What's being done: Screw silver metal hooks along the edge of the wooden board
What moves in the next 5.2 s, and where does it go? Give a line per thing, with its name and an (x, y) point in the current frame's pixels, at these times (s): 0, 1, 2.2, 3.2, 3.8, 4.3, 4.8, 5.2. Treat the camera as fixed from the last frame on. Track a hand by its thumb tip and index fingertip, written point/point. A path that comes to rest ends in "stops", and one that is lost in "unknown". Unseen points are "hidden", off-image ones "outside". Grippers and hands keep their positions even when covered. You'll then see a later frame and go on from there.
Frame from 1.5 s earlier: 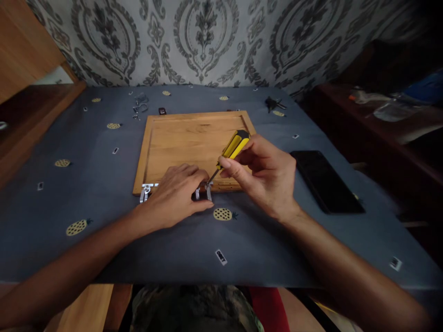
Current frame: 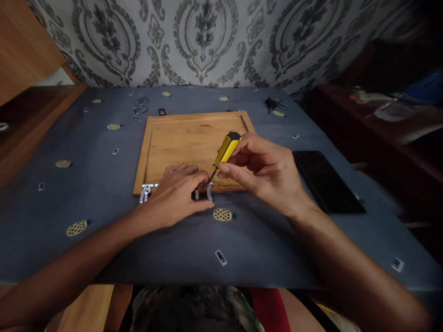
yellow and black screwdriver: (225, 155) (226, 158) (227, 159) (235, 153) (228, 157) (228, 158) (230, 157) (242, 151)
right hand: (215, 172)/(227, 164) (213, 170)/(218, 165) (214, 173)/(223, 169) (217, 170)/(238, 166) (212, 173)/(228, 170) (212, 172)/(225, 171) (210, 173)/(229, 174) (218, 168)/(237, 168)

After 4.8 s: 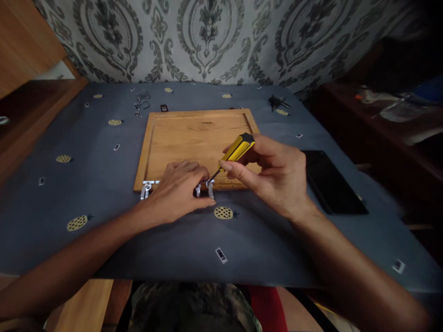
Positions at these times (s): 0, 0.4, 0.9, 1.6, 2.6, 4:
yellow and black screwdriver: (233, 154) (246, 148) (234, 155) (229, 157) (231, 156) (236, 152)
right hand: (213, 170)/(232, 171) (221, 165)/(241, 165) (213, 171)/(231, 169) (211, 170)/(224, 166) (212, 170)/(226, 165) (213, 168)/(234, 165)

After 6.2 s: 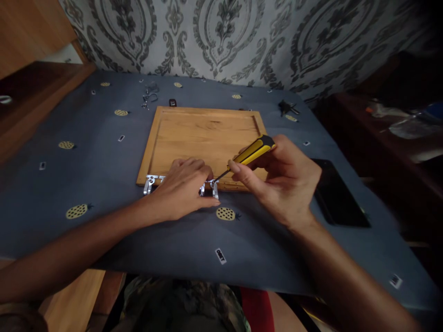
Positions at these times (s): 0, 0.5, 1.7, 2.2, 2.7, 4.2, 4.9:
yellow and black screwdriver: (248, 155) (243, 157) (245, 159) (243, 162) (258, 151) (242, 160) (257, 156)
right hand: (222, 167)/(243, 168) (227, 172)/(226, 158) (226, 176)/(228, 166) (216, 178)/(237, 175) (229, 161)/(250, 165) (222, 170)/(231, 172) (230, 162)/(243, 167)

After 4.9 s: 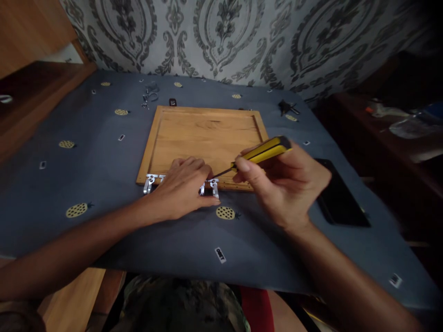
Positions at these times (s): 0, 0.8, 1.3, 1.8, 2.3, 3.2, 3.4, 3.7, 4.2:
yellow and black screwdriver: (258, 155) (248, 155) (244, 159) (247, 156) (252, 152) (247, 153) stops
right hand: (230, 161)/(243, 166) (223, 164)/(242, 172) (225, 173)/(229, 162) (223, 171)/(239, 173) (227, 160)/(247, 167) (225, 161)/(242, 168) (225, 163)/(244, 169) stops

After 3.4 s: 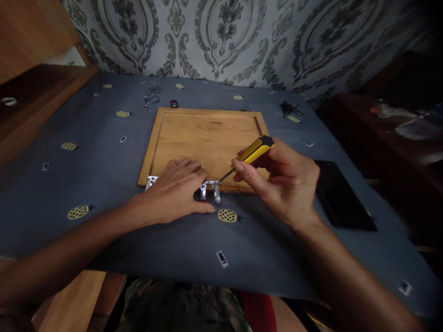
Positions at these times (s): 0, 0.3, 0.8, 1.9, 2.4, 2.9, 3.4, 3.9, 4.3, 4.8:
yellow and black screwdriver: (249, 155) (250, 155) (249, 155) (249, 158) (254, 157) (247, 165) (253, 163) (249, 162) (250, 162) (258, 159)
left hand: (213, 208)/(203, 187) (212, 206)/(203, 186) (213, 206)/(202, 187) (217, 202)/(209, 187) stops
right hand: (227, 165)/(246, 172) (225, 165)/(245, 172) (224, 167)/(246, 173) (226, 166)/(244, 173) (227, 167)/(247, 174) (226, 178)/(237, 177) (235, 170)/(235, 170) (224, 175)/(237, 173) (228, 178)/(230, 168) (227, 169)/(241, 170)

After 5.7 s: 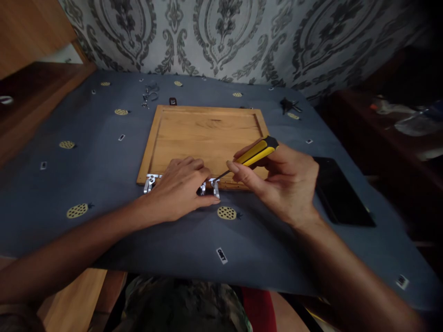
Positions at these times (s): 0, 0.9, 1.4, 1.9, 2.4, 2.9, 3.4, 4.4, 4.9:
yellow and black screwdriver: (251, 156) (252, 161) (263, 154) (258, 155) (236, 171) (258, 154) (255, 157) (262, 154) (254, 158)
right hand: (221, 168)/(236, 168) (221, 168)/(235, 170) (238, 155)/(245, 162) (229, 161)/(239, 164) (218, 181)/(223, 176) (228, 165)/(239, 166) (226, 169)/(235, 167) (229, 163)/(240, 163) (225, 168)/(236, 168)

